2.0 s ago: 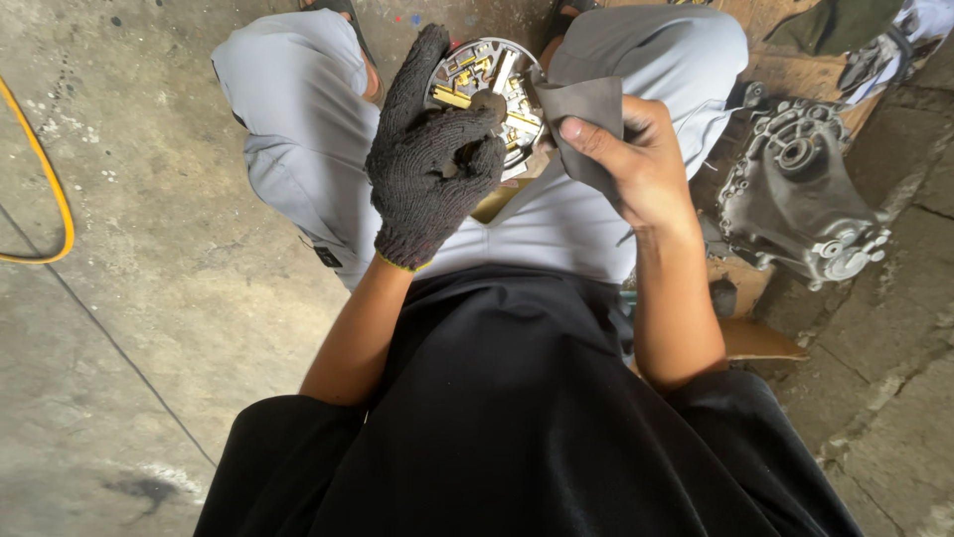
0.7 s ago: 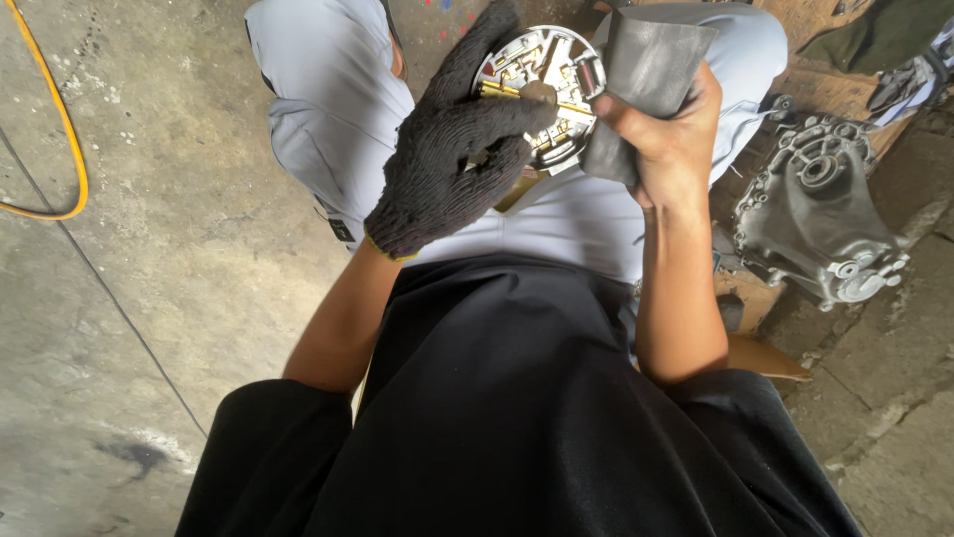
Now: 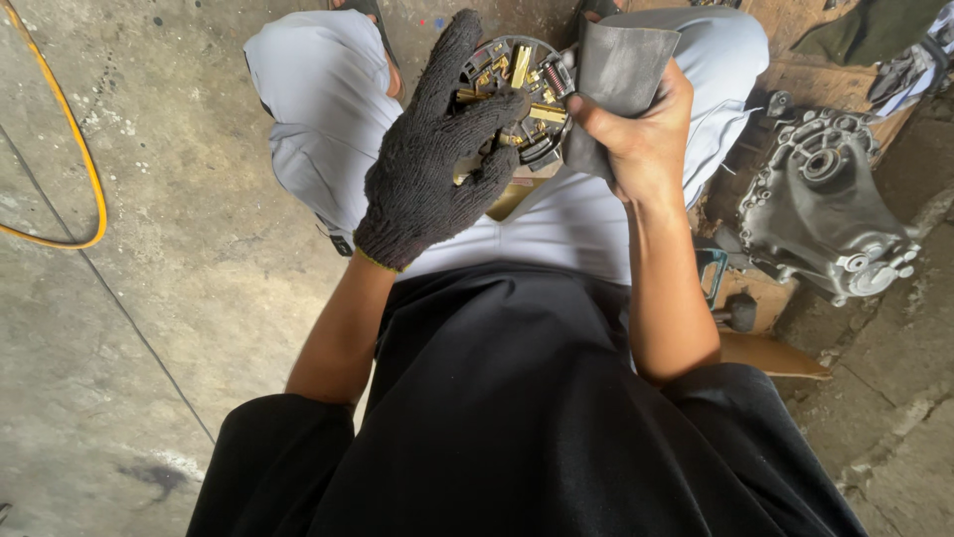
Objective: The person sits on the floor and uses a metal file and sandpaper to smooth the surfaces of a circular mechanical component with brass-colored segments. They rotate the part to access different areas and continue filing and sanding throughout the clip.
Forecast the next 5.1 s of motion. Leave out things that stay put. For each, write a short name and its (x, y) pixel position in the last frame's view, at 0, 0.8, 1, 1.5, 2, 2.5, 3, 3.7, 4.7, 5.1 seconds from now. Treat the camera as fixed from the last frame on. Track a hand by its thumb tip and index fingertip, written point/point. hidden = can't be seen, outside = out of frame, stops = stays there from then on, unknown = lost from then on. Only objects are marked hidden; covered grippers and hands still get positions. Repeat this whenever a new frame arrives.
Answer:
round brush holder plate with brass segments: (511, 104) (528, 102) (526, 103) (546, 96) (528, 109) (534, 112) (535, 120) (546, 118) (533, 115) (526, 113)
gray sandpaper sheet: (617, 84) (639, 84) (638, 82) (664, 86) (645, 126) (568, 156) (563, 167) (571, 150) (555, 168) (548, 155)
left hand: (509, 144)/(518, 104) (530, 171)/(532, 128) (528, 166)/(527, 125) (542, 156)/(541, 109) (521, 162)/(525, 126) (523, 166)/(518, 138) (529, 178)/(520, 153) (540, 163)/(535, 136) (532, 163)/(531, 121) (526, 157)/(524, 118)
right hand: (568, 105)/(599, 29) (589, 104)/(625, 58) (590, 106)/(627, 56) (614, 111)/(655, 55) (629, 148)/(632, 106) (578, 199)/(539, 146) (584, 198)/(537, 155) (597, 181)/(547, 141) (583, 189)/(537, 150) (580, 191)/(531, 142)

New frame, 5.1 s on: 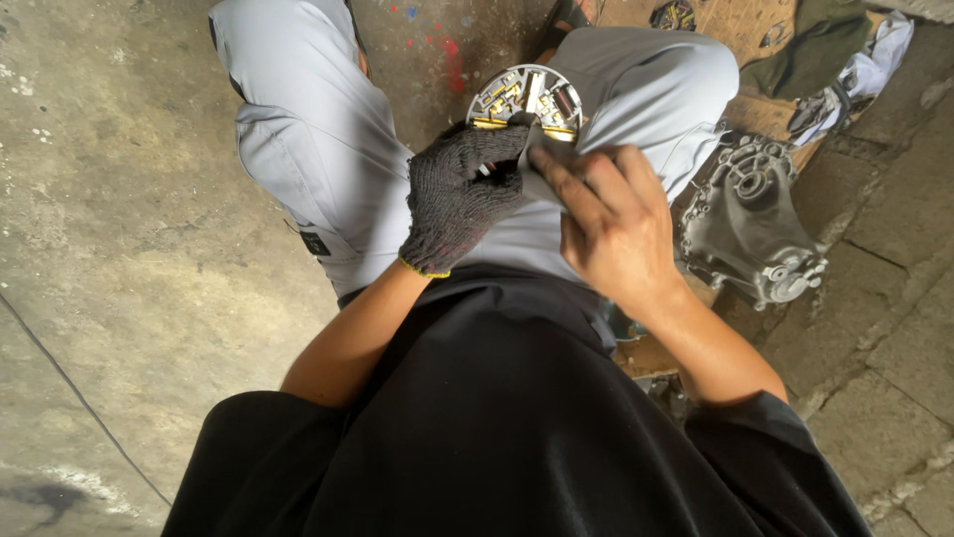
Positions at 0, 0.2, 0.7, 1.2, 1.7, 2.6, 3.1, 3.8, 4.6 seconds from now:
round brush holder plate with brass segments: (523, 119) (520, 120) (513, 120) (514, 117) (512, 118) (496, 108) (497, 102) (505, 104) (496, 101)
gray sandpaper sheet: (549, 164) (544, 164) (534, 174) (534, 175) (529, 171) (545, 178) (551, 160) (554, 172) (548, 176)
left hand: (518, 163)/(522, 125) (521, 168)/(516, 128) (516, 170)/(511, 128) (501, 161)/(508, 123) (501, 164)/(506, 126) (518, 163)/(507, 123) (531, 169)/(505, 146) (521, 162)/(504, 144) (509, 168)/(502, 131)
right hand: (575, 202)/(536, 151) (563, 200)/(528, 149) (556, 206)/(522, 159) (556, 207)/(522, 155) (555, 208)/(521, 153) (534, 178)/(528, 144) (530, 168)/(540, 168) (531, 171)/(537, 168) (529, 177)/(530, 180)

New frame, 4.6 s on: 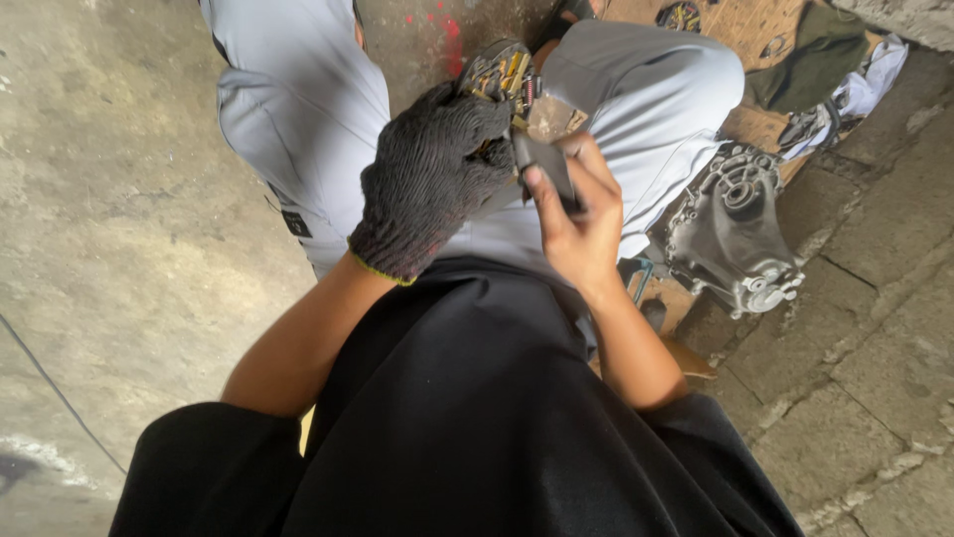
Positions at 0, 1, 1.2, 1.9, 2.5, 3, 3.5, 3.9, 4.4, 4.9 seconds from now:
round brush holder plate with brass segments: (498, 84) (488, 107) (492, 109) (498, 95) (492, 98) (497, 107) (486, 103) (484, 97) (493, 83) (491, 87)
gray sandpaper sheet: (546, 169) (538, 198) (542, 194) (547, 173) (545, 184) (539, 181) (530, 184) (528, 173) (536, 151) (534, 158)
left hand: (506, 157)/(502, 117) (500, 184)/(500, 135) (495, 177)/(496, 134) (487, 174)/(483, 132) (491, 161)/(489, 130) (494, 173)/(494, 135) (487, 161)/(488, 119) (489, 157)/(487, 117) (497, 144)/(492, 103) (497, 148)/(495, 106)
right hand: (526, 167)/(527, 171) (529, 192)/(523, 156) (528, 186)/(522, 150) (532, 166)/(526, 131) (531, 172)/(527, 141) (525, 180)/(521, 142) (518, 179)/(513, 139) (519, 172)/(510, 134) (521, 157)/(518, 114) (522, 161)/(515, 121)

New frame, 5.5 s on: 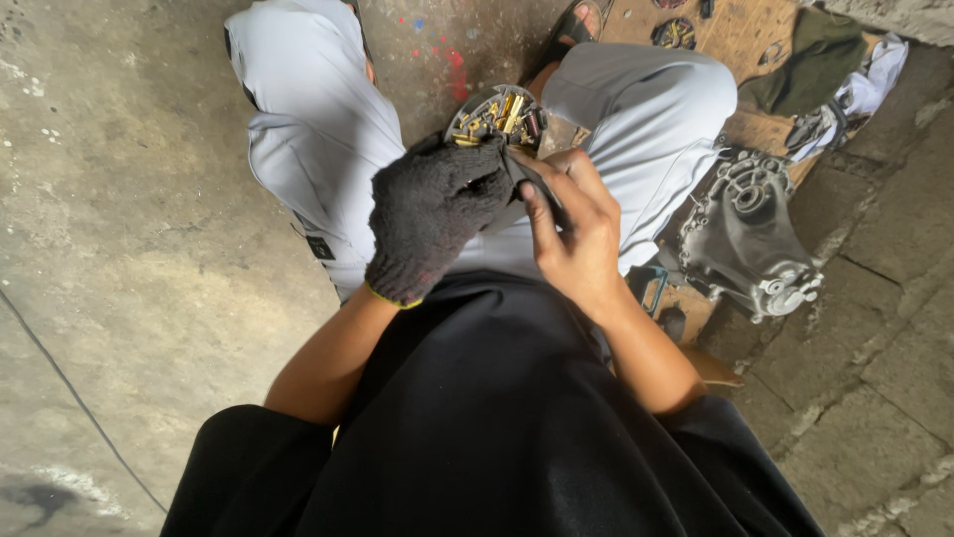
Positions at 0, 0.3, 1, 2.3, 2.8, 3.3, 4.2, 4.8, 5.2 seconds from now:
round brush holder plate with brass segments: (495, 130) (484, 128) (506, 153) (510, 131) (508, 124) (499, 104) (511, 125) (509, 140) (520, 134)
gray sandpaper sheet: (537, 188) (536, 203) (583, 207) (587, 174) (581, 196) (537, 188) (637, 136) (597, 133) (589, 151)
left hand: (499, 179)/(495, 147) (492, 176)/(488, 136) (511, 192)/(510, 156) (516, 178)/(514, 140) (521, 182)/(518, 141) (508, 156)/(508, 115) (520, 166)/(520, 135) (515, 198)/(526, 164) (524, 190)/(537, 140)
right hand: (526, 189)/(518, 154) (529, 200)/(527, 175) (587, 195)/(560, 183) (600, 202)/(642, 136) (587, 204)/(611, 160) (537, 217)/(550, 168) (618, 143)/(630, 117) (581, 149)/(581, 112) (576, 168)/(574, 125)

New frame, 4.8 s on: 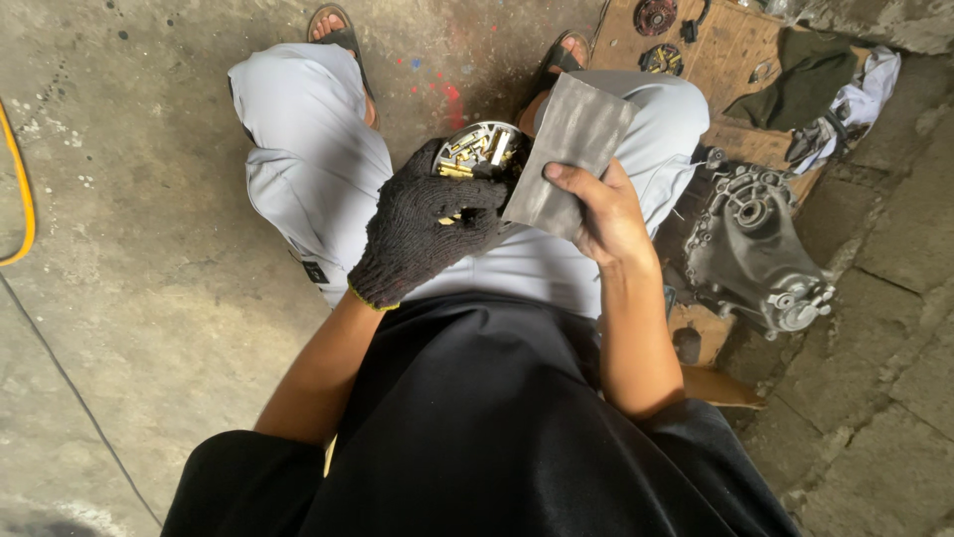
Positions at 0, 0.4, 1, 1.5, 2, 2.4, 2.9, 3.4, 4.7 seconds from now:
round brush holder plate with brass segments: (483, 167) (488, 161) (495, 160) (465, 146) (453, 124) (463, 139) (456, 137) (451, 143) (451, 156)
gray sandpaper sheet: (571, 157) (565, 174) (574, 176) (585, 152) (524, 187) (544, 174) (529, 186) (548, 150) (558, 150)
left hand: (492, 221)/(499, 188) (497, 212)/(504, 166) (501, 197)/(512, 156) (482, 184)/(475, 143) (479, 168)/(470, 131) (481, 180)/(474, 141) (478, 180)/(473, 145) (475, 189)/(464, 151) (461, 190)/(455, 157)
right hand: (556, 173)/(556, 139) (554, 190)/(551, 151) (557, 186)/(548, 142) (548, 164)/(559, 161) (500, 183)/(498, 160) (511, 184)/(515, 172) (510, 191)/(511, 175) (540, 175)/(558, 151) (569, 155)/(550, 135)

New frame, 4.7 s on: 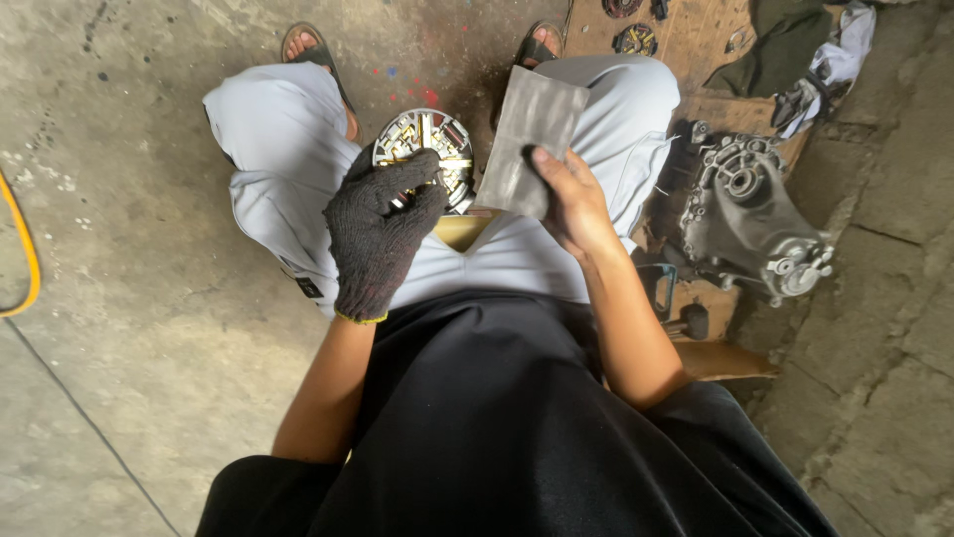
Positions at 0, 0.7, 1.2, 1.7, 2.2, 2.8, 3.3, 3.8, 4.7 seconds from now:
round brush holder plate with brass segments: (423, 160) (414, 147) (419, 156) (455, 169) (470, 164) (454, 149) (465, 168) (476, 181) (468, 156)
gray sandpaper sheet: (531, 142) (506, 196) (496, 194) (532, 144) (671, 68) (643, 108) hidden hidden hidden
left hand: (438, 192)/(428, 160) (440, 191)/(427, 158) (438, 195)/(428, 168) (463, 220)/(457, 177) (458, 192)/(460, 134) (452, 167)/(440, 108) (455, 216)/(453, 124) (467, 225)/(466, 133) (444, 203)/(418, 110)
right hand: (541, 146)/(521, 128) (472, 198)/(474, 183) (472, 197)/(469, 186) (536, 158)/(535, 165) (634, 154)/(640, 45) (626, 122)/(655, 53) (503, 174)/(499, 165) (504, 180)/(470, 182) (489, 181)/(483, 155)

